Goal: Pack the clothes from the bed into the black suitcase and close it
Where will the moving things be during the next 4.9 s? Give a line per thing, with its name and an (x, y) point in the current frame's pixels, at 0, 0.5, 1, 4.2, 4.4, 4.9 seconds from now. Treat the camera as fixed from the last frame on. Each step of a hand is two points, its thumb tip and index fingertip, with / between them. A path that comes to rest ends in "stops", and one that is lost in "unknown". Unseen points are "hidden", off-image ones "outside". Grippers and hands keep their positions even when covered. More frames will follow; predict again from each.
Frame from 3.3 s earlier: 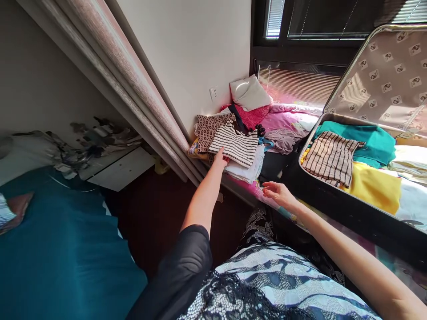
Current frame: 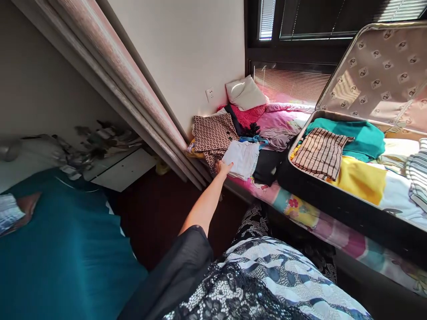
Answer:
white garment with blue trim: (242, 157) (243, 158) hidden (377, 184) stops
left hand: (233, 165)/(225, 161) (236, 157)/(232, 154) unknown

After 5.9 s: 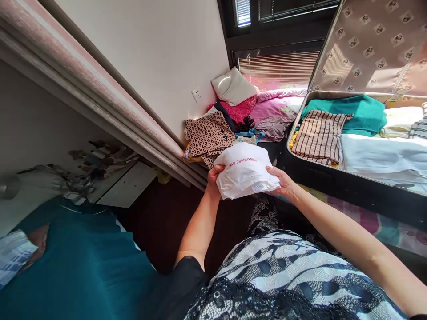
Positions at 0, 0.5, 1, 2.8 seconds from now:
white shirt with red lettering: (245, 171) (319, 169) outside outside
pale floral garment: (246, 140) (246, 140) (246, 140) (250, 151)
left hand: (225, 165)/(226, 163) (287, 157)/(282, 150) (420, 92)/(404, 90) (249, 155)/(244, 150)
right hand: (262, 166)/(255, 166) (361, 174)/(350, 166) outside (375, 168)/(364, 146)

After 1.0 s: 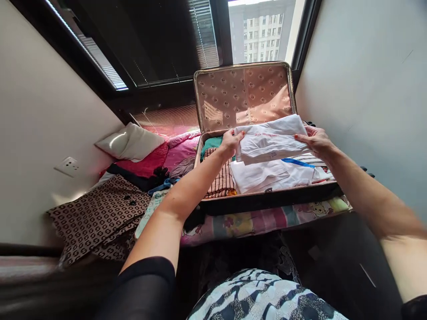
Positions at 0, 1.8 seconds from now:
white shirt with red lettering: (270, 140) (257, 138)
left hand: (249, 130)/(243, 129) (165, 216)/(158, 213)
right hand: (289, 135)/(292, 131) (253, 186)/(244, 170)

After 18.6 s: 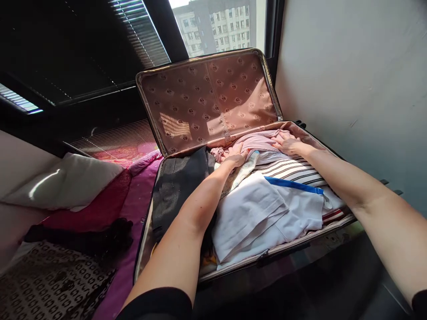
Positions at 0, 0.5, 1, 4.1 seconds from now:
dusty pink garment: (257, 143) (240, 151) stops
left hand: (248, 148)/(239, 143) (251, 175)/(246, 165) outside/(119, 310) (138, 319)/(154, 293)

